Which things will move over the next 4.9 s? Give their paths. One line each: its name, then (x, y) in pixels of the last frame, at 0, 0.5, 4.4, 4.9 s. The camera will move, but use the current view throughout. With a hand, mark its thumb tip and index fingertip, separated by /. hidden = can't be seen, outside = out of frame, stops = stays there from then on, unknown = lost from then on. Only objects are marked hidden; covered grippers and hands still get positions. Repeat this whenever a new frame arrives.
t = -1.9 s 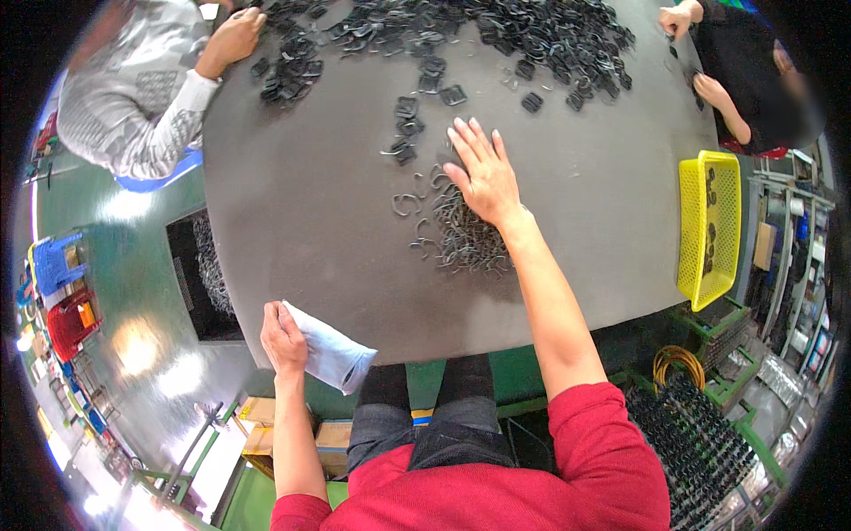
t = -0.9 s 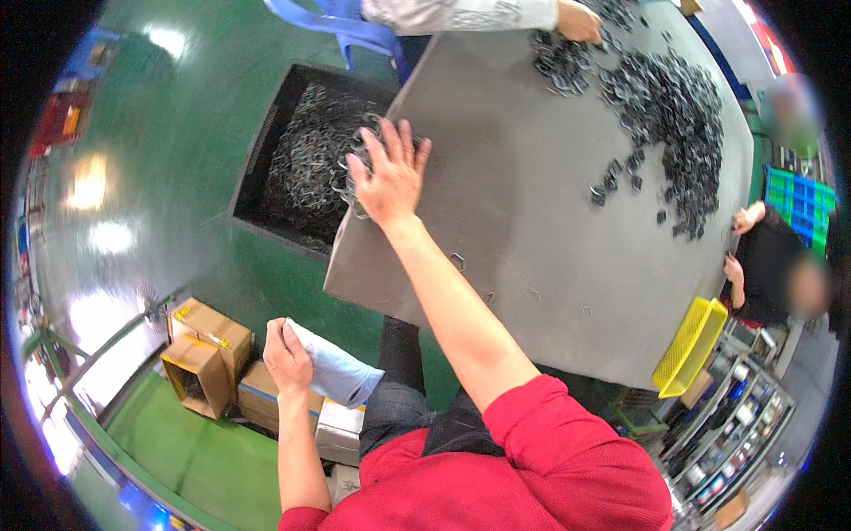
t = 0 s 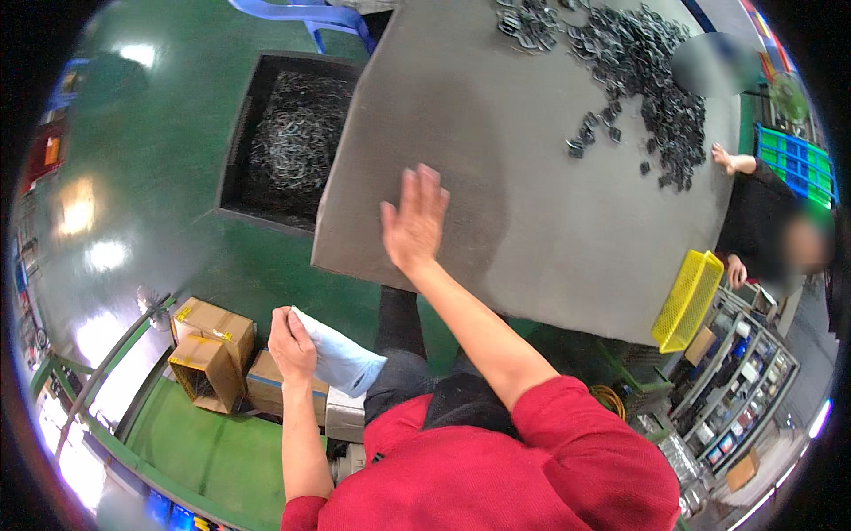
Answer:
light blue cloth: (340, 356) (387, 292) hidden hidden
left hand: (291, 314)/(293, 313) (368, 221)/(358, 224) (379, 237)/(409, 232) unknown
right hand: (386, 211)/(410, 175) (438, 194)/(457, 151) unknown

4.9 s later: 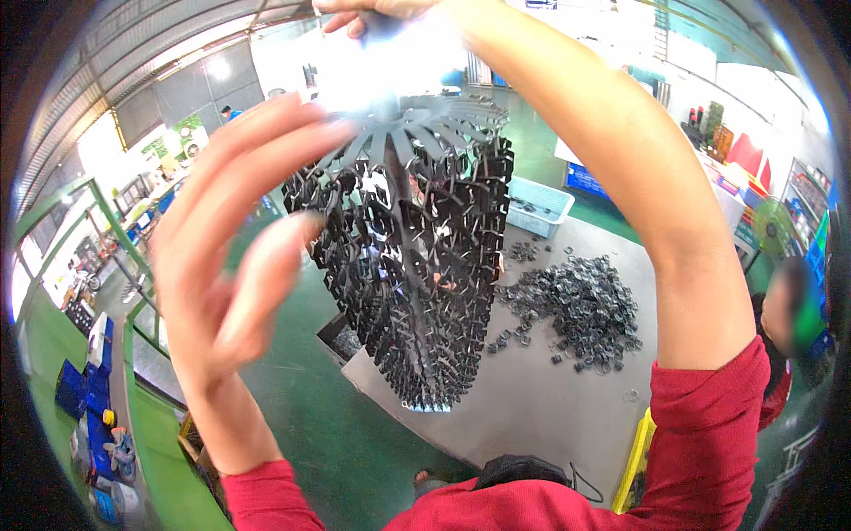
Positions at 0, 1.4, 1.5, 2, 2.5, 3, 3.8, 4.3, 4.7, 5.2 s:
tall metal hanging rack: (410, 259) (453, 217) (454, 215) (463, 214) (474, 221) (467, 221) (462, 219) (463, 221) (459, 221) (438, 221)
string of black buckles: hidden (490, 193) (492, 192) (502, 193) (556, 263) hidden hidden hidden hidden hidden
string of black buckles: hidden hidden hidden hidden hidden hidden (496, 199) (501, 199) (500, 199) (564, 237)
left hand: (296, 238)/(299, 123) (443, 195)/(470, 125) (443, 194)/(472, 125) (458, 187)/(482, 120) (449, 163)/(461, 104) (465, 174)/(463, 97) (452, 174)/(477, 119) (451, 177)/(480, 122) (452, 173)/(475, 120) (437, 159)/(463, 107)
right hand: (319, 13)/(332, 33) (483, 150)/(472, 151) (488, 149)/(477, 152) (511, 146)/(503, 152) (575, 188)/(569, 192) (565, 168)/(561, 158) (488, 137)/(476, 136) (497, 141)/(483, 152) (495, 133)/(480, 139) (585, 157)/(580, 157)

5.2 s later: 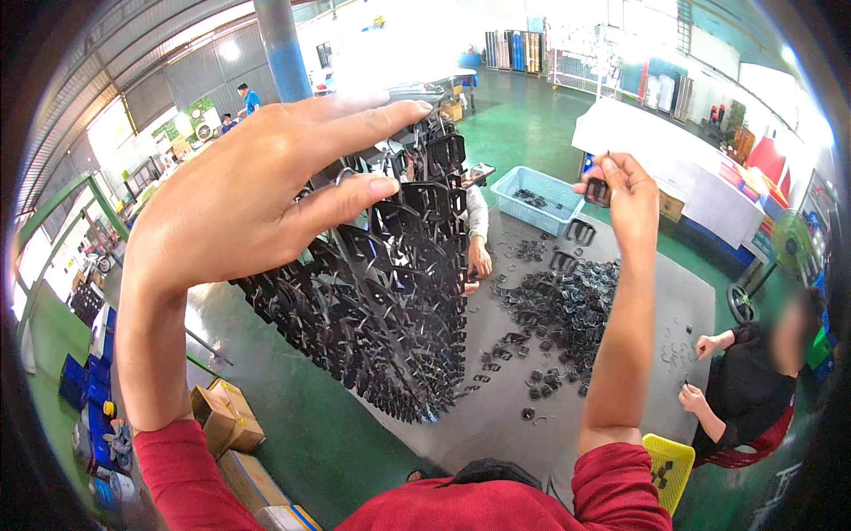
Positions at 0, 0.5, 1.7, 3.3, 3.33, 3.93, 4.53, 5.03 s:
tall metal hanging rack: (366, 279) (370, 289) (386, 273) (355, 276) (359, 279) (378, 271) (347, 279) (343, 289)
left hand: (364, 190)/(409, 107) (357, 277)/(389, 116) (404, 230)/(440, 96) (366, 200)/(414, 120) (371, 196)/(418, 119) (401, 203)/(428, 86) (351, 211)/(403, 121) (365, 217)/(402, 100)
right hand: (599, 165)/(593, 163) (448, 152)/(413, 175) (563, 166)/(551, 158) (460, 138)/(442, 168) (468, 138)/(449, 167) (579, 164)/(589, 152) (439, 159)/(434, 196) (602, 193)/(610, 190)

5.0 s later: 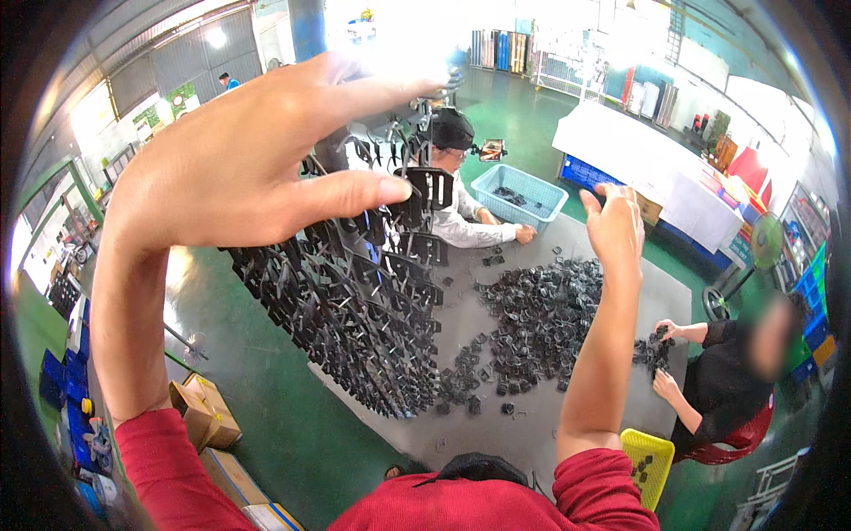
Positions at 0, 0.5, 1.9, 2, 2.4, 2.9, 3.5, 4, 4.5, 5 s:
tall metal hanging rack: (352, 272) (340, 269) (359, 263) (352, 267) (347, 272) (346, 269) (353, 267) (378, 268) stops
string of black buckles: hidden hidden (512, 267) (543, 248) hidden hidden hidden hidden hidden hidden
string of black buckles: hidden hidden hidden hidden (425, 237) (526, 241) hidden hidden hidden hidden
string of black buckles: hidden hidden hidden hidden hidden hidden (441, 243) (524, 254) hidden hidden
left hand: (384, 194)/(426, 79) (344, 225)/(396, 108) (392, 166)/(434, 87) (402, 171)/(437, 78) (340, 222)/(390, 85) (382, 155)/(423, 85) (350, 228)/(404, 98) (417, 180)/(462, 94) (376, 227)/(442, 93) (381, 195)/(438, 105)
right hand: (594, 191)/(602, 189) (439, 122)/(408, 156) (546, 140)/(541, 150) (579, 137)/(584, 137) (448, 116)/(396, 143) (555, 141)/(548, 153) (475, 124)/(424, 153) (549, 149)/(544, 165) (477, 128)/(435, 160) (491, 114)/(463, 163)

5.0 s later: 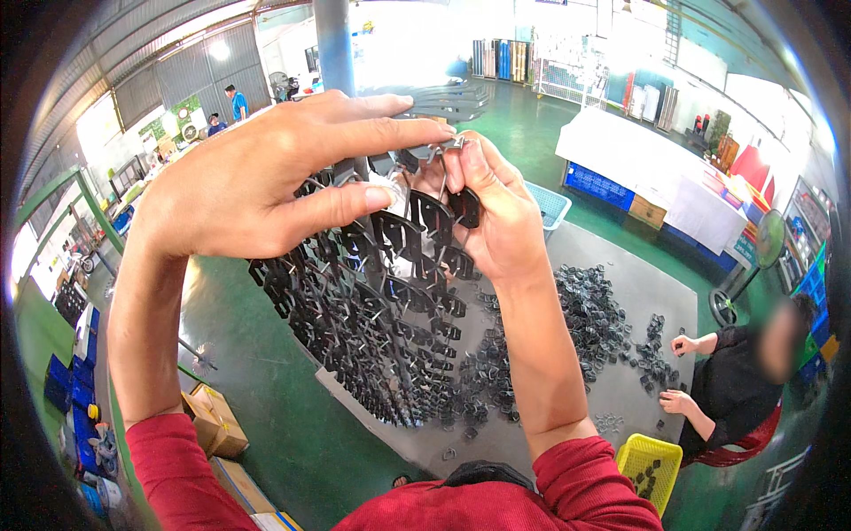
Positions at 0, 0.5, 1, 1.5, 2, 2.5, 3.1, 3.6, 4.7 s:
tall metal hanging rack: (372, 279) (353, 277) (362, 275) (356, 276) (369, 266) (368, 275) (368, 272) (363, 274) (357, 281)
string of black buckles: (461, 252) (567, 245) hidden hidden hidden hidden hidden hidden hidden
left hand: (376, 213)/(428, 127) (389, 190)/(429, 106) (366, 224)/(419, 120) (390, 200)/(426, 107) (376, 202)/(422, 114) (406, 185)/(447, 100) (375, 197)/(428, 115) (387, 214)/(433, 104) (399, 205)/(428, 112)
right hand: (477, 133)/(453, 179) (588, 167)/(596, 174) (462, 133)/(429, 170) (581, 166)/(588, 164) (457, 132)/(436, 171) (578, 179)/(585, 176) (448, 159)/(442, 183) (494, 160)/(474, 165) (584, 173)/(600, 159)

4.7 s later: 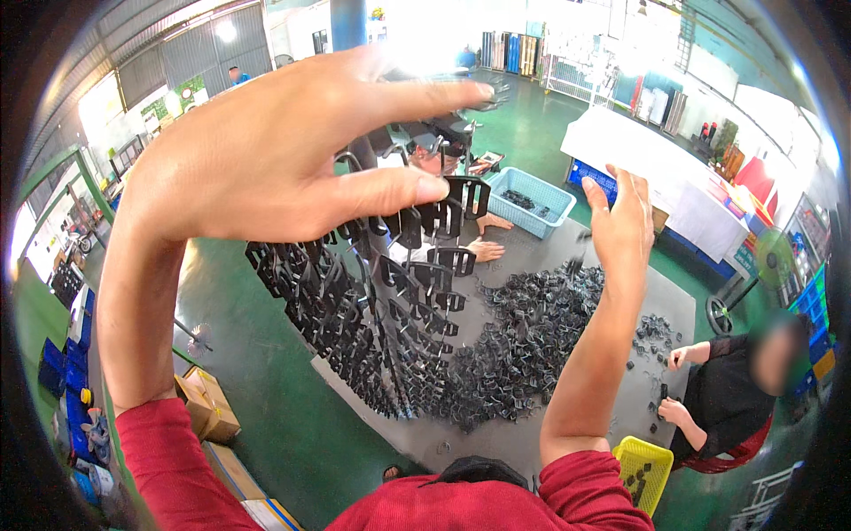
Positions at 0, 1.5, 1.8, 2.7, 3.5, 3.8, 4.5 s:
tall metal hanging rack: (372, 279) (370, 272) (372, 271) (325, 284) (337, 276) (367, 276) (363, 313)
string of black buckles: hidden (464, 249) (522, 266) hidden hidden hidden hidden
string of black buckles: hidden hidden hidden hidden (447, 262) (460, 312) hidden
left hand: (425, 198)/(457, 99) (383, 205)/(437, 119) (410, 177)/(453, 105) (428, 174)/(470, 110) (378, 205)/(449, 117) (304, 122)/(345, 76) (268, 257)/(272, 198)
right hand: (602, 174)/(618, 162) (491, 126)/(449, 167) (558, 169)/(546, 185) (524, 162)/(516, 169) (486, 145)/(450, 144) (489, 154)/(472, 161) (510, 376)/(514, 367)

